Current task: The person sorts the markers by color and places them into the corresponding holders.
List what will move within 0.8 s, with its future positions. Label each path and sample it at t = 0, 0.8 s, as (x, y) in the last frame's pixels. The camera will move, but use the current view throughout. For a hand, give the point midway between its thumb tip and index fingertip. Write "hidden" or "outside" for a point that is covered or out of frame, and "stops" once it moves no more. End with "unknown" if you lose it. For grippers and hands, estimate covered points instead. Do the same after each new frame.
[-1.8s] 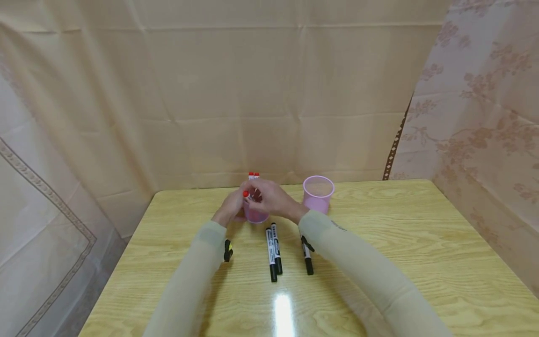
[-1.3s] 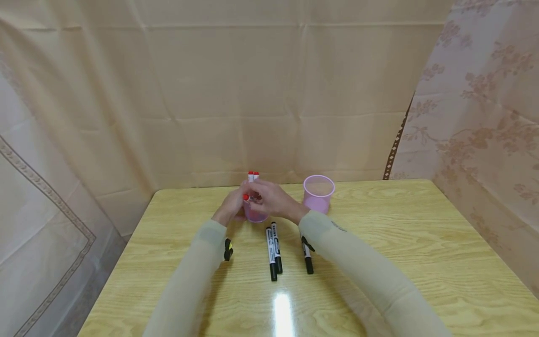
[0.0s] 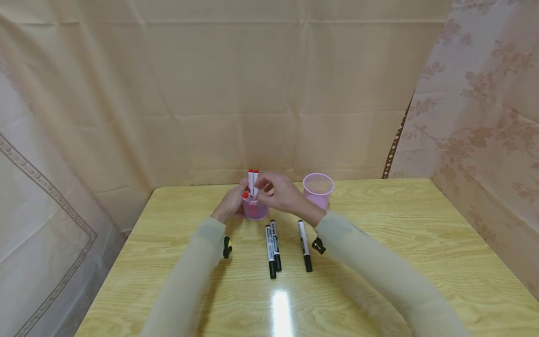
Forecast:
right hand: (259, 192) (282, 199)

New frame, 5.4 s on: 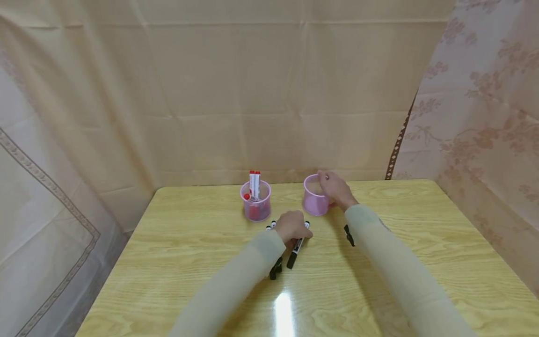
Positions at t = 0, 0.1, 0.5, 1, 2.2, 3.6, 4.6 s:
white marker with black cap: (298, 244) (298, 245) (298, 247) (298, 247) (297, 246) (309, 217) (309, 188)
left hand: (306, 235) (305, 235) (304, 237) (305, 236) (304, 236) (317, 202) (308, 170)

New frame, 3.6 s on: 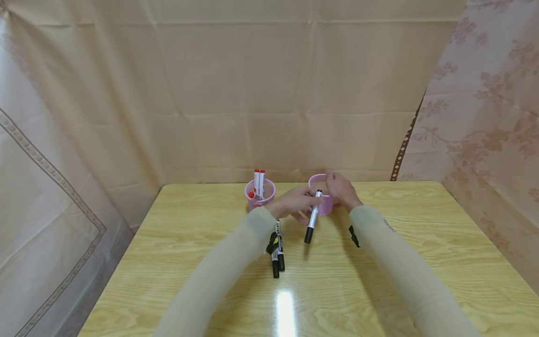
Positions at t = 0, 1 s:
white marker with black cap: (313, 216) (314, 188)
left hand: (321, 202) (313, 170)

